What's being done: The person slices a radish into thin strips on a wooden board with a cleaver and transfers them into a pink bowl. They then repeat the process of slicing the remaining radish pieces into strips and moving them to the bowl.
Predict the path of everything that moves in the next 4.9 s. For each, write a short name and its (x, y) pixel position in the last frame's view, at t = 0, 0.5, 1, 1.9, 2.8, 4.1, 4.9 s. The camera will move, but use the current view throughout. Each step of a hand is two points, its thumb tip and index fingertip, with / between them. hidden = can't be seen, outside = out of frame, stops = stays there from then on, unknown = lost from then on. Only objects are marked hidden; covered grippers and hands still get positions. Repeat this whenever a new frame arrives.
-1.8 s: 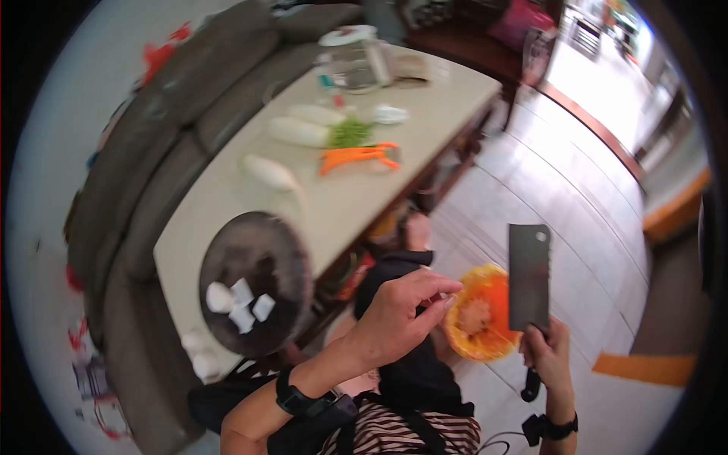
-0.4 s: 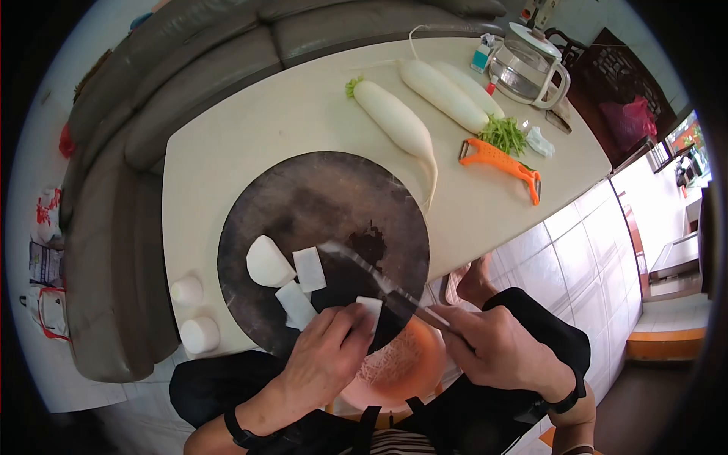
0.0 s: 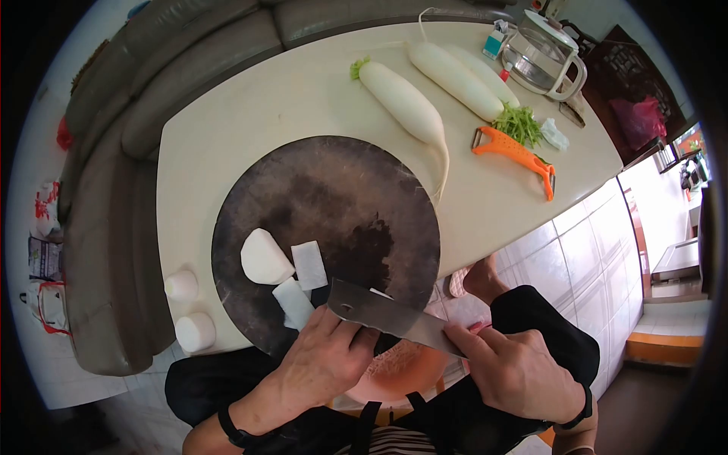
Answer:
steel cleaver with black handle: (398, 321) (401, 325) (391, 323) (407, 330) (413, 332) (413, 335) (409, 340)
left hand: (361, 347)/(373, 323) (360, 358)/(370, 342) (360, 358)/(368, 346) (361, 356)/(362, 344) (363, 355)/(366, 339) (362, 358)/(367, 338) (360, 362)/(371, 338)
right hand: (477, 364)/(458, 328) (472, 362)/(456, 328) (470, 361)/(447, 320) (484, 362)/(463, 323) (487, 361)/(467, 327) (484, 366)/(467, 329) (479, 385)/(464, 350)

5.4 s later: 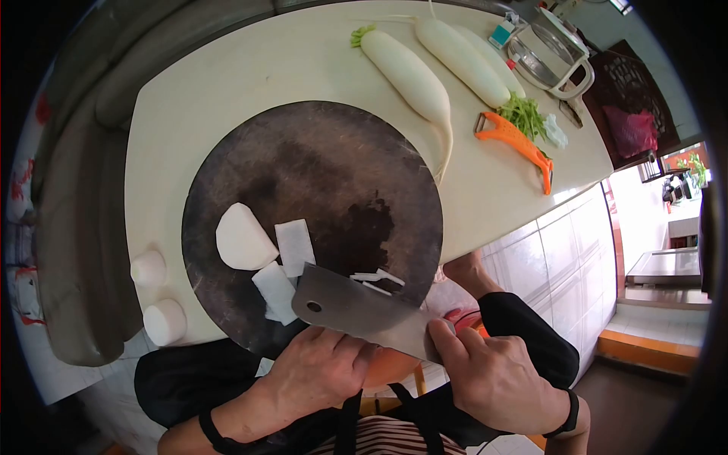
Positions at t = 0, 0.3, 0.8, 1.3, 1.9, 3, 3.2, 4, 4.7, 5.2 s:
steel cleaver with black handle: (370, 314) (403, 325) (405, 312) (391, 323) (405, 328) (371, 315) (394, 317) (391, 323) (388, 319) (380, 325)
left hand: (351, 361)/(361, 339) (354, 359)/(363, 338) (360, 353)/(369, 325) (353, 361)/(362, 338) (354, 361)/(361, 335) (355, 362)/(361, 338) (358, 358)/(365, 332) (353, 363)/(363, 334) (355, 362)/(364, 333) (355, 368)/(360, 344)
right hand: (456, 366)/(444, 324) (480, 373)/(471, 335) (473, 371)/(463, 330) (468, 373)/(459, 332) (481, 381)/(468, 339) (451, 368)/(444, 334) (463, 375)/(453, 335) (465, 381)/(453, 340) (459, 374)/(450, 338) (455, 378)/(448, 342)

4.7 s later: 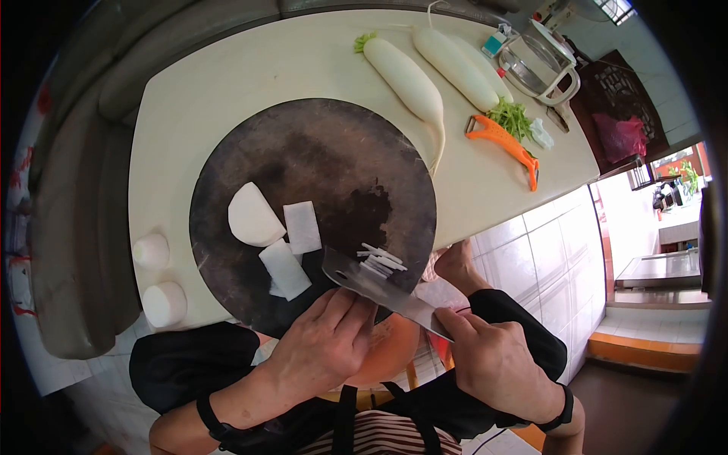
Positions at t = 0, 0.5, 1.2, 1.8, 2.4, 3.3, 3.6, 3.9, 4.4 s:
steel cleaver with black handle: (387, 295) (379, 300) (375, 302) (397, 313) (389, 305) (384, 313) (365, 301) (377, 302) (368, 307)
left hand: (356, 337)/(365, 308) (355, 344)/(360, 319) (353, 344)/(362, 319) (351, 344)/(359, 319) (348, 345)/(358, 315) (348, 343)/(357, 326) (349, 345)/(356, 323) (351, 340)/(358, 308) (346, 349)/(353, 325)
right hand: (455, 349)/(446, 312) (453, 352)/(444, 315) (451, 357)/(443, 321) (468, 364)/(455, 328) (460, 364)/(447, 324) (453, 371)/(446, 331) (440, 362)/(430, 322) (447, 362)/(437, 324) (442, 362)/(437, 333)

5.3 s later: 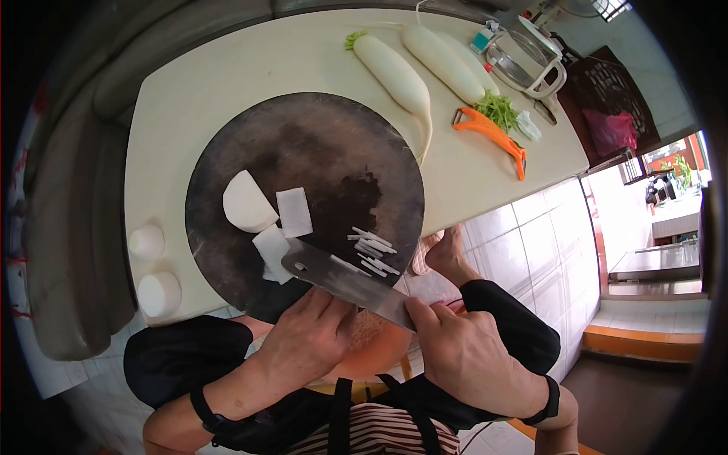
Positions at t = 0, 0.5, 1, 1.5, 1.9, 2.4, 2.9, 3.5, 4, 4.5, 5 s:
steel cleaver with black handle: (349, 284) (373, 294) (368, 280) (363, 294) (368, 282) (362, 286) (372, 283) (345, 272) (377, 289) (378, 292) (362, 284)
right hand: (431, 339)/(418, 309) (447, 347)/(435, 314) (436, 336)/(422, 304) (441, 349)/(429, 315) (438, 343)/(426, 310) (438, 341)/(425, 310) (442, 342)/(428, 309) (423, 329)/(406, 298) (443, 350)/(434, 313) (451, 348)/(435, 322) (438, 343)/(428, 315)

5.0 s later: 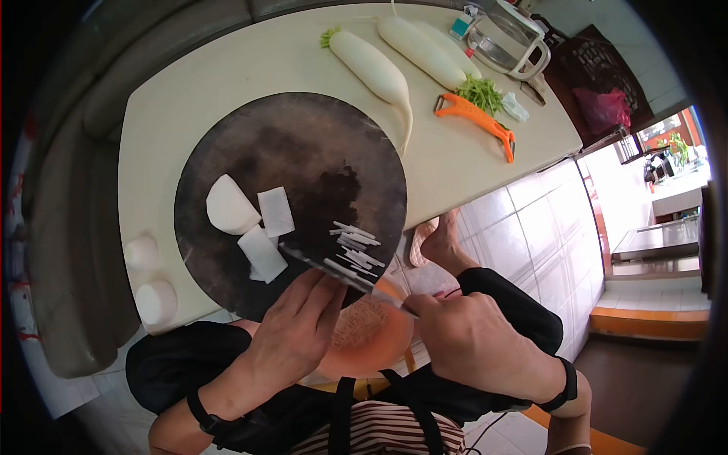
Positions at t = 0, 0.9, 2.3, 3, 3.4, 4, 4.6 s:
steel cleaver with black handle: (346, 279) (376, 258) (513, 248) (525, 231) (521, 236) (525, 239) (526, 239)
bunch of thin radish strips: (356, 248) hidden (357, 234) (337, 238) (325, 226) (359, 312) (354, 318)
left hand: (328, 312)/(336, 284) (321, 308)/(335, 272) (321, 256)/(343, 229) (350, 281)/(386, 254) (359, 256)/(373, 237) (392, 364)/(412, 347) (399, 350)/(419, 337)
right hand: (428, 335)/(415, 306) (433, 328)/(444, 332) (531, 298)/(521, 309) (534, 277)/(527, 283) (528, 284)/(520, 282) (532, 287)/(526, 287) (533, 286)/(528, 287)

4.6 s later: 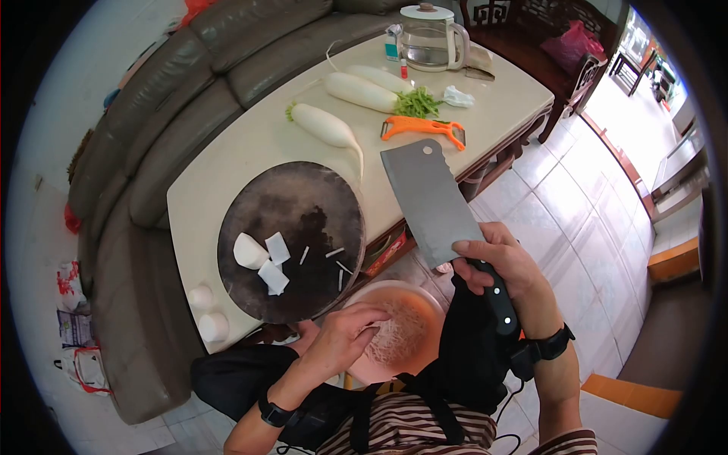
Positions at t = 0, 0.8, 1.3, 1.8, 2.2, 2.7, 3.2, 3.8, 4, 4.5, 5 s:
steel cleaver with black handle: (433, 209) (434, 209) (436, 210) (435, 211) (426, 212) (421, 212) (344, 275) (337, 292) (339, 295) (313, 283) (328, 290)
rectangular white radish slice: (278, 248) (278, 248) (278, 248) (278, 248) (278, 248) (300, 266) (325, 286) (328, 278) stops
left hand: (373, 329)/(387, 316) (318, 251)/(322, 237) (334, 286)/(346, 275) (365, 338)/(374, 324) (278, 265)/(277, 241) (283, 268)/(281, 237) (308, 321)/(315, 296) (310, 323)/(319, 299) stops
right hand: (459, 247)/(456, 250) (460, 250)/(456, 248) (461, 250)/(456, 251) (460, 250)/(458, 257) (454, 250)/(456, 260) (448, 250)/(450, 260) (393, 315)/(390, 305) (394, 324)/(385, 294) (398, 323)/(390, 295) (373, 307)/(368, 286) (383, 318)/(379, 296)

